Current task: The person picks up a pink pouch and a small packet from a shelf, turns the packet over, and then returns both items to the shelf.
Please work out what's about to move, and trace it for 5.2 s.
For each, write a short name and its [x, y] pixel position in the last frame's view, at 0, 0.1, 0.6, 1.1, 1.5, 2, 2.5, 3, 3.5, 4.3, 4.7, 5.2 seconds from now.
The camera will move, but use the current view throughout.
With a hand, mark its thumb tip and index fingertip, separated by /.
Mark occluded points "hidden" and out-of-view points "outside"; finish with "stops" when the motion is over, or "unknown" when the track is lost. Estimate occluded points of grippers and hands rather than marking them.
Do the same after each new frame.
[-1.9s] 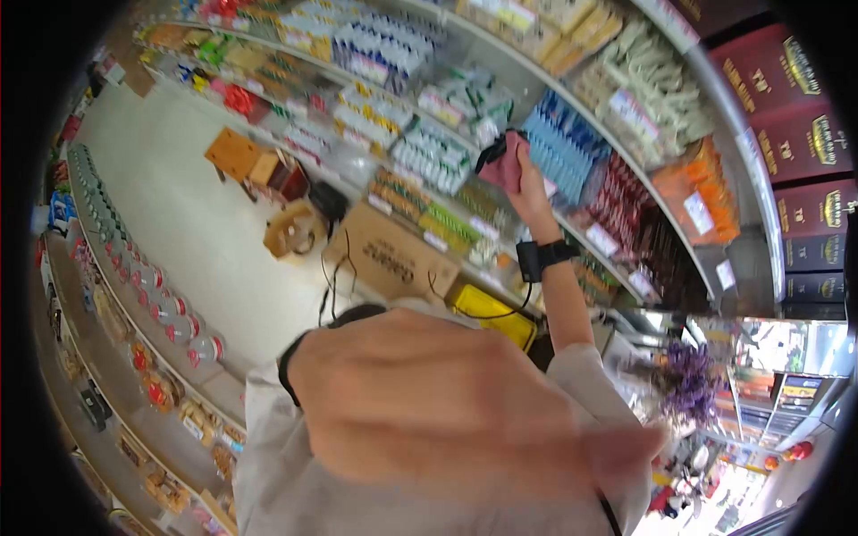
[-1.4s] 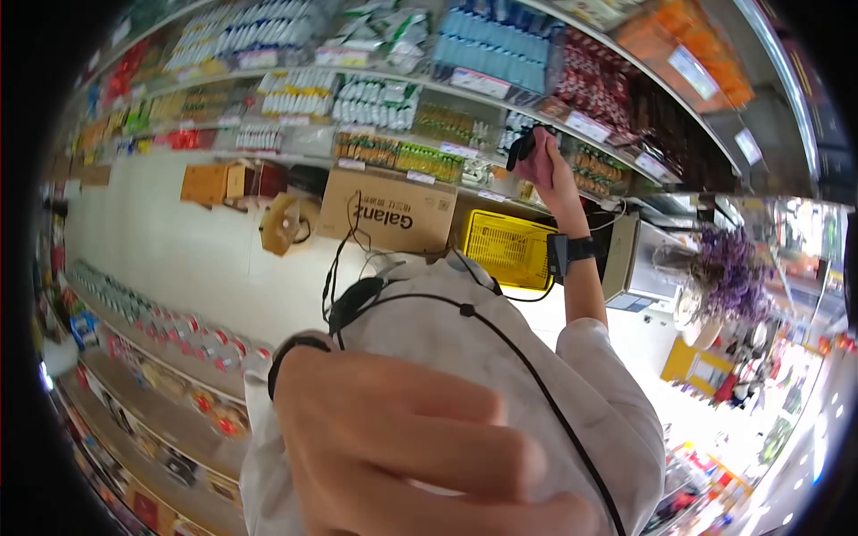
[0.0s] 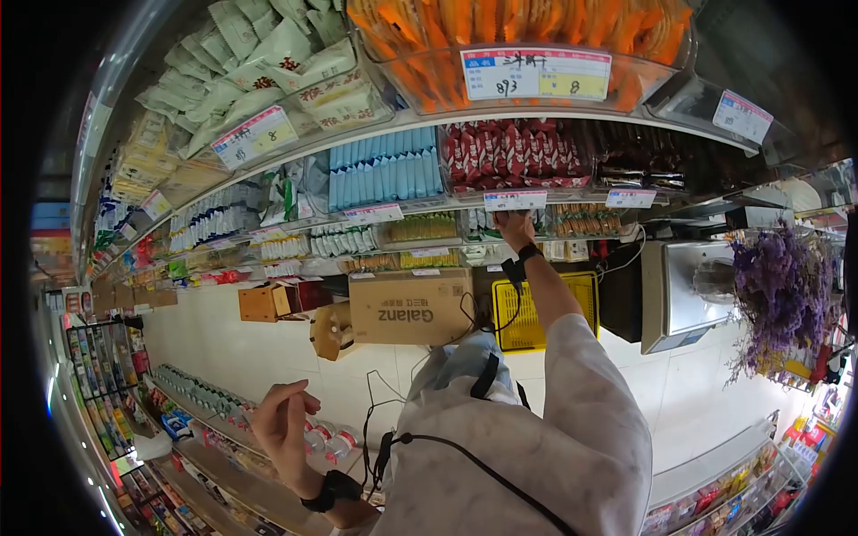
pink and black cloth pouch: hidden hidden [487, 247] [294, 370] [257, 339] [238, 353] [267, 342] [285, 348] [289, 353] [301, 322] [303, 321] [309, 330]
white and green snack packet: hidden hidden hidden [263, 351] [221, 349] [237, 352] [254, 354] [282, 368] [293, 372] [298, 347] [298, 345] [290, 353]
left hand: [297, 395]/[303, 383] [299, 392]/[305, 379] [305, 385]/[307, 376] [263, 368]/[276, 342] [211, 366]/[217, 337] [270, 366]/[260, 346] [249, 368]/[242, 343] [260, 363]/[269, 353] [273, 364]/[275, 355] [280, 346]/[284, 340] [278, 349]/[281, 341] [269, 360]/[272, 349]
right hand: [497, 224]/[509, 209] [496, 218]/[510, 211] [484, 257]/[487, 255] [290, 381]/[289, 360] [252, 354]/[255, 324] [231, 362]/[245, 348] [264, 356]/[276, 351] [279, 370]/[289, 357] [290, 376]/[300, 353] [290, 340]/[302, 321] [297, 336]/[309, 327] [298, 341]/[307, 329]

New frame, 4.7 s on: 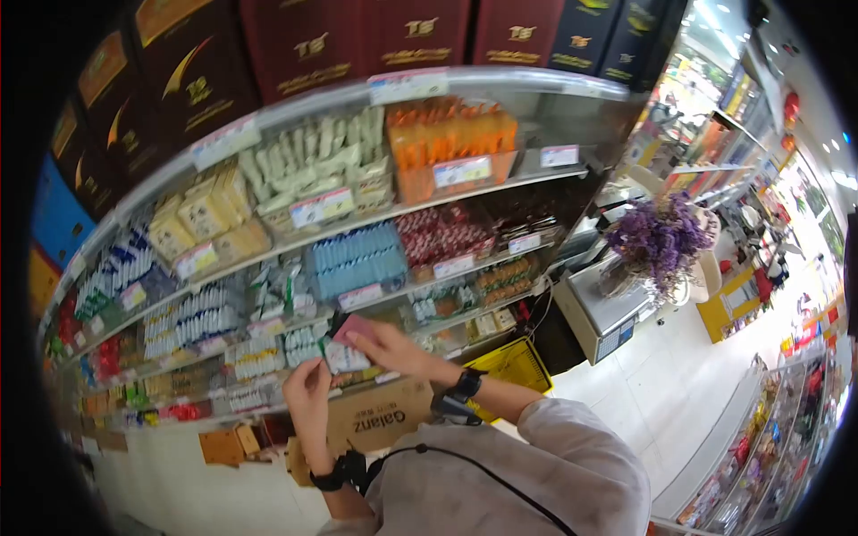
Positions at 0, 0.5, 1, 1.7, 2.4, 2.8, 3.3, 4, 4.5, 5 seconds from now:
pink and black cloth pouch: [351, 330] [361, 329] [365, 326] [357, 337] [371, 339] [366, 344] [350, 352] [356, 324] [377, 313] [355, 319]
white and green snack packet: [345, 355] [342, 358] [343, 356] [319, 348] [344, 373] [352, 382] [322, 367] [332, 338] [358, 341] [334, 339]
left hand: [326, 364]/[326, 361] [321, 371]/[321, 365] [330, 364]/[333, 356] [320, 358]/[312, 345] [349, 375]/[338, 359] [354, 370]/[345, 366] [332, 362]/[328, 353] [349, 359]/[330, 335] [374, 364]/[349, 329] [344, 357]/[320, 331]
right hand: [352, 336]/[351, 341] [354, 337]/[355, 334] [356, 333]/[356, 329] [350, 349]/[347, 338] [370, 359]/[358, 336] [367, 360]/[358, 344] [353, 363]/[346, 358] [348, 337]/[347, 328] [368, 315]/[364, 322] [352, 334]/[353, 322]

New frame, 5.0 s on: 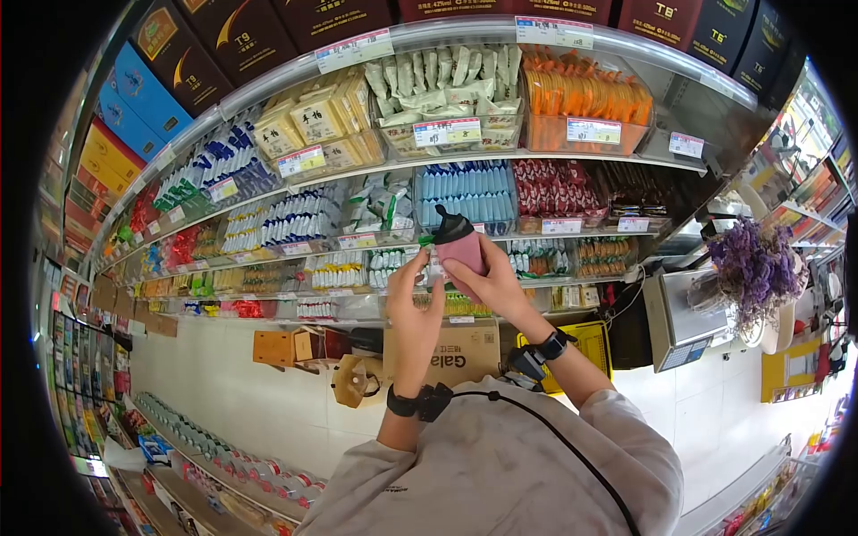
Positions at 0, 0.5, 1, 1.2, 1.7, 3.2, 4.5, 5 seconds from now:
pink and black cloth pouch: [459, 247] [467, 256] [465, 246] [462, 251] [466, 260] [505, 243] [549, 257] [549, 258]
white and green snack packet: [432, 261] [442, 262] [444, 257] [438, 263] [435, 261] [401, 250] hidden hidden
left hand: [436, 282]/[420, 250] [454, 282]/[429, 249] [451, 281]/[436, 252] [448, 280]/[435, 254] [421, 264]/[441, 252] [382, 253]/[393, 258] [423, 268]/[429, 282] [421, 288]/[429, 302]
right hand: [451, 261]/[455, 249] [469, 255]/[446, 255] [461, 256]/[453, 242] [458, 261]/[454, 245] [463, 277]/[461, 248] [495, 245]/[495, 244] [538, 259]/[545, 261] [533, 263]/[542, 257]

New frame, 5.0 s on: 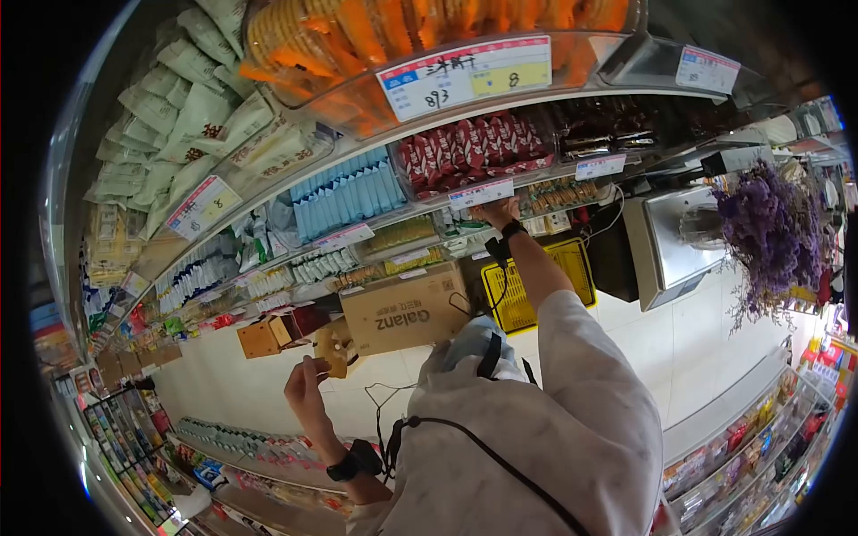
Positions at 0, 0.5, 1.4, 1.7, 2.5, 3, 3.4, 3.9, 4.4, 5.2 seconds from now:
pink and black cloth pouch: [490, 202] [491, 203] [479, 206] [445, 256] [332, 338] [324, 365] [331, 348] [316, 361] [318, 348] [323, 351]
white and green snack packet: hidden hidden hidden hidden [282, 371] [312, 383] [309, 374] stops
left hand: [306, 359]/[324, 364] [302, 365]/[320, 369] [310, 393]/[326, 396] [314, 388]/[320, 382] [285, 384]/[279, 363] [308, 390]/[307, 373] [299, 403]/[297, 380] [299, 389]/[296, 374] [293, 388]/[288, 370] [305, 395]/[301, 385]
right hand: [473, 208]/[484, 195] [481, 211]/[491, 201] [475, 204]/[479, 199] [447, 271]/[443, 250] [323, 345]/[328, 334] [309, 364]/[314, 360] [317, 349]/[322, 344] [303, 363]/[306, 351] [300, 347]/[301, 334] [307, 352]/[304, 336]

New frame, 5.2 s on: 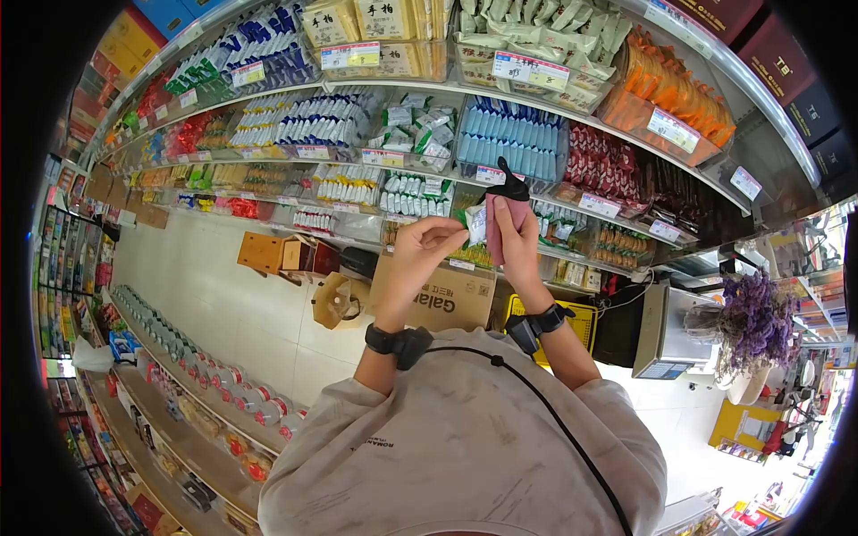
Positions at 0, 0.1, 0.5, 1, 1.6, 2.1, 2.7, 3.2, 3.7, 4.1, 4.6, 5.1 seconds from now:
pink and black cloth pouch: [507, 213] [507, 214] [499, 221] [498, 224] [492, 235] [497, 243] [502, 217] [491, 232] [492, 222] [506, 222] [496, 234] [498, 230]
white and green snack packet: [475, 224] [475, 225] [464, 225] [457, 223] [471, 249] [469, 247] [472, 222] [467, 233] [477, 238] [476, 227] [459, 232] [458, 218]
left hand: [463, 238]/[462, 229] [462, 238]/[461, 229] [450, 228]/[448, 220] [431, 218]/[429, 217] [456, 232]/[455, 226] [453, 237]/[459, 234] [475, 242]/[466, 209] [484, 253]/[471, 219] [489, 255]/[480, 226] [476, 245]/[468, 218] [454, 228]/[452, 211] [456, 227]/[445, 202]
right hand: [500, 204]/[493, 196] [501, 202]/[494, 196] [490, 213]/[486, 208] [495, 212]/[489, 212] [480, 232]/[488, 251] [484, 234]/[484, 247] [489, 214]/[493, 203] [496, 219]/[474, 247] [488, 215]/[481, 214] [501, 209]/[489, 214] [485, 231]/[481, 226] [492, 221]/[484, 225]

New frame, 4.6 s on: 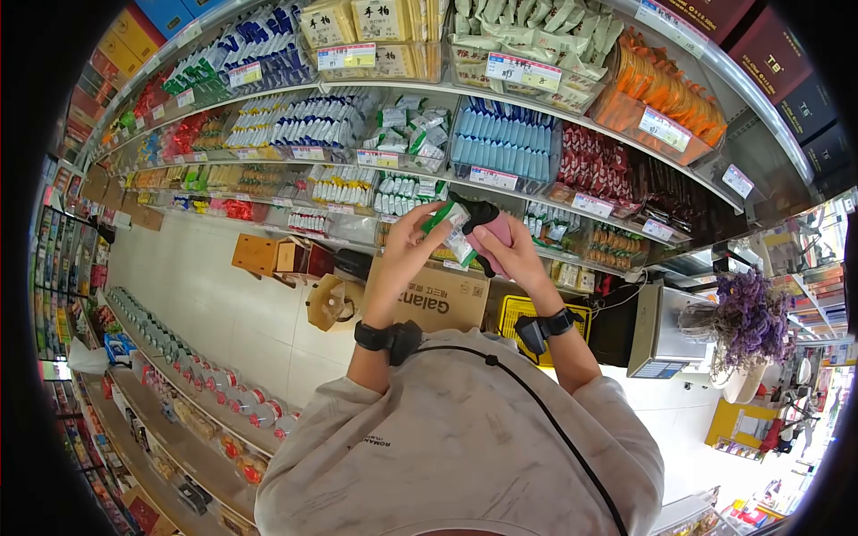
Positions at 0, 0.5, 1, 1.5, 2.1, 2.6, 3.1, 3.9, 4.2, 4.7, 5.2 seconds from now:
pink and black cloth pouch: [489, 232] [491, 229] [498, 223] [493, 224] [517, 218] [538, 238] [560, 226] [543, 228] [542, 240] [488, 243] [464, 212]
white and green snack packet: [453, 230] [451, 216] [449, 207] [459, 216] [479, 234] hidden hidden hidden hidden hidden hidden
white and green snack packet: hidden hidden hidden hidden hidden hidden hidden hidden hidden [451, 230] [414, 213]
left hand: [448, 226]/[446, 210] [450, 226]/[438, 201] [436, 219]/[432, 205] [456, 226]/[450, 211] [467, 234]/[468, 220] [404, 167]/[392, 157] [417, 224]/[416, 222] [371, 271]/[371, 271] [390, 252]/[391, 257] [456, 247]/[456, 222] [413, 222]/[415, 213]
right hand: [478, 229]/[474, 224] [485, 220]/[478, 224] [497, 209]/[487, 210] [488, 212]/[485, 219] [511, 211]/[505, 222] [537, 222]/[526, 230] [552, 221]/[555, 225] [537, 221]/[546, 221] [536, 237]/[545, 228] [476, 249]/[468, 228] [459, 202]/[461, 181]

